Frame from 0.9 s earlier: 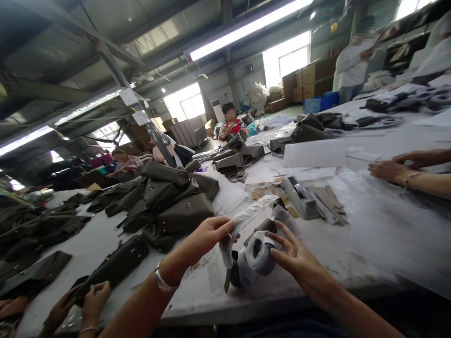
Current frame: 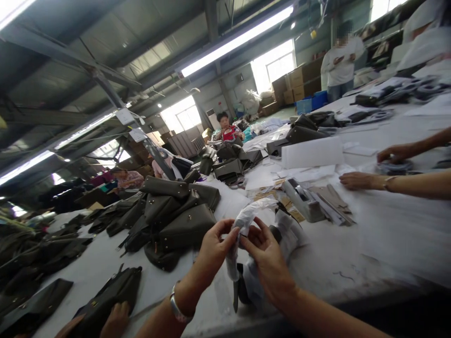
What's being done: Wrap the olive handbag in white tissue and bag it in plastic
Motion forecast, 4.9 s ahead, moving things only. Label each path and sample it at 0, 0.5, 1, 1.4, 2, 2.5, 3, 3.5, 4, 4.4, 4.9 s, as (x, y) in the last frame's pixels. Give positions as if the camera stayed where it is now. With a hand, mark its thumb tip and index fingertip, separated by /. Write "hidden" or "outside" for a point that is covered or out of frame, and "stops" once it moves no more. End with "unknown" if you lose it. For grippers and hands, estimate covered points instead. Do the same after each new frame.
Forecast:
olive handbag: (268, 249) (265, 250) (260, 235) (267, 240) (266, 244) (266, 243) (265, 243) (262, 247) (264, 249) (264, 258) (262, 260)
coiled tissue-wrapped strap: (240, 237) (241, 229) (238, 221) (247, 230) (249, 231) (248, 230) (248, 231) (248, 230) (246, 232) (255, 231) (254, 233)
brown and white paper strip: hidden hidden hidden hidden hidden hidden (328, 199) (282, 234) (270, 245) (253, 234) (257, 239)
left hand: (240, 228)/(241, 224) (241, 229)/(246, 231) (234, 218)/(233, 219) (245, 230)/(245, 229) (244, 231)/(248, 230) (243, 229)/(247, 229) (242, 230)/(246, 229) (240, 225)/(247, 233) (242, 227)/(247, 240) (250, 232)/(254, 228) (252, 235)/(257, 231)
right hand: (242, 235)/(251, 217) (247, 248)/(247, 225) (337, 205)/(332, 205) (337, 210)/(339, 213) (339, 208)/(339, 211) (338, 212)/(336, 215) (334, 200)/(337, 207) (302, 247)/(299, 252) (286, 253)/(277, 250) (259, 241)/(249, 237) (256, 235)/(249, 239)

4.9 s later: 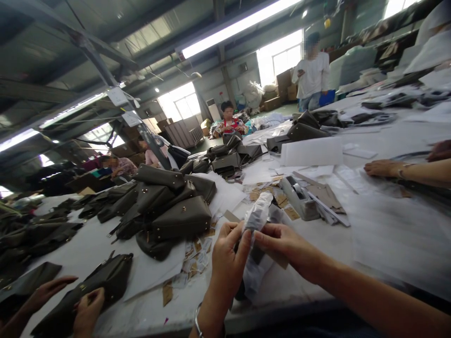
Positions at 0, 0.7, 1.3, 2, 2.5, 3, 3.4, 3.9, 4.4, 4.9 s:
olive handbag: (258, 258) (258, 248) (265, 235) (265, 240) (267, 233) (265, 240) (259, 241) stops
coiled tissue-wrapped strap: (252, 230) (248, 237) (247, 235) (249, 232) (249, 229) (243, 236) (237, 238) (238, 238) (238, 237) (240, 233)
brown and white paper strip: (255, 237) (237, 224) (248, 236) (242, 236) (247, 235) (245, 234) (239, 235) (241, 235) (241, 234) (243, 228)
piece of clear tape: hidden hidden hidden hidden hidden hidden hidden hidden (314, 212) (254, 234)
left hand: (249, 233)/(255, 228) (246, 229)/(224, 212) (249, 233)/(244, 226) (241, 239)/(244, 230) (244, 247)/(241, 223) (247, 242)/(239, 225) (241, 243)/(229, 228) (242, 243)/(231, 231) (242, 243)/(231, 230) (245, 237)/(235, 224)
right hand: (255, 233)/(246, 236) (253, 228)/(248, 235) (251, 234)/(246, 226) (246, 234)/(246, 236) (249, 236)/(245, 234) (250, 234)/(245, 237) (293, 200)/(292, 199) (309, 188)/(309, 197) (309, 209)/(316, 214) (257, 236)/(256, 239)

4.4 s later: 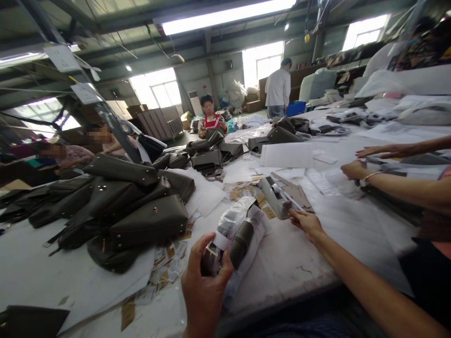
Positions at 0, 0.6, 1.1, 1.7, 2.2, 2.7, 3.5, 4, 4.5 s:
olive handbag: (241, 246) (241, 245) (245, 234) (247, 233) (240, 255) (240, 245) stops
coiled tissue-wrapped strap: (218, 246) (221, 241) (222, 245) (229, 248) (232, 254) (228, 245) stops
brown and white paper strip: (221, 241) (224, 234) (225, 239) (231, 241) (236, 242) (233, 232) stops
piece of clear tape: (289, 212) (237, 243) (231, 242) (233, 243) hidden hidden hidden hidden hidden
brown hang tag with string: hidden hidden hidden hidden hidden hidden (164, 259) (214, 281) (238, 273)
left hand: (223, 252)/(210, 237) (226, 245)/(215, 230) (225, 249)/(214, 234) (231, 255)/(222, 239) (238, 271)/(229, 250) (167, 277)/(170, 270) (162, 243)/(163, 242) (215, 244)/(218, 220) (219, 266)/(222, 264)
right hand: (285, 210)/(290, 214) (241, 246)/(239, 248) (231, 245)/(227, 252) (237, 247)/(234, 251) (233, 243)/(231, 244) (251, 241)/(246, 246) (248, 269)/(242, 261) (210, 286)/(197, 254) (239, 275)/(235, 281)

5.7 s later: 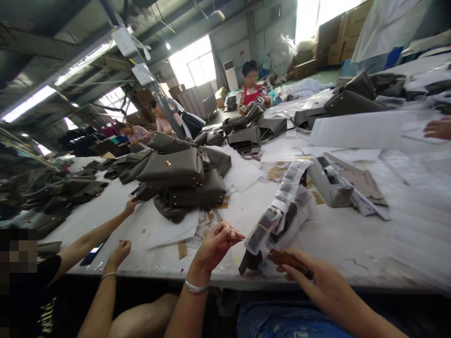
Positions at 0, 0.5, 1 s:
brown hang tag with string: (283, 260) (258, 244) (246, 253)
left hand: (230, 230)/(232, 235) (247, 246)/(254, 230) (244, 256)/(242, 241)
right hand: (284, 266)/(274, 253) (260, 251)/(253, 235) (260, 254)/(249, 221)

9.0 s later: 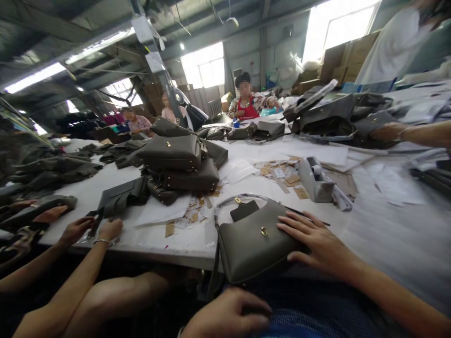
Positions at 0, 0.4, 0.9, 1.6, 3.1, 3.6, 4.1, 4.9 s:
olive handbag: (259, 244) (263, 220) (268, 223) (264, 220) hidden hidden (267, 225) (260, 233)
white tissue sheet: (238, 173) (238, 173) (238, 173) (238, 173) (238, 173) (235, 165) (249, 147) (263, 220)
left hand: (271, 315)/(273, 308) (252, 249)/(252, 247) (258, 242)/(251, 214) (256, 244)/(256, 217) unknown
right hand: (287, 252)/(276, 223) (287, 235)/(286, 214) (259, 210)/(265, 212) (285, 236)/(273, 211) (252, 169)/(252, 166) (243, 161)/(247, 161) (255, 147)/(253, 148) (271, 242)/(258, 220)

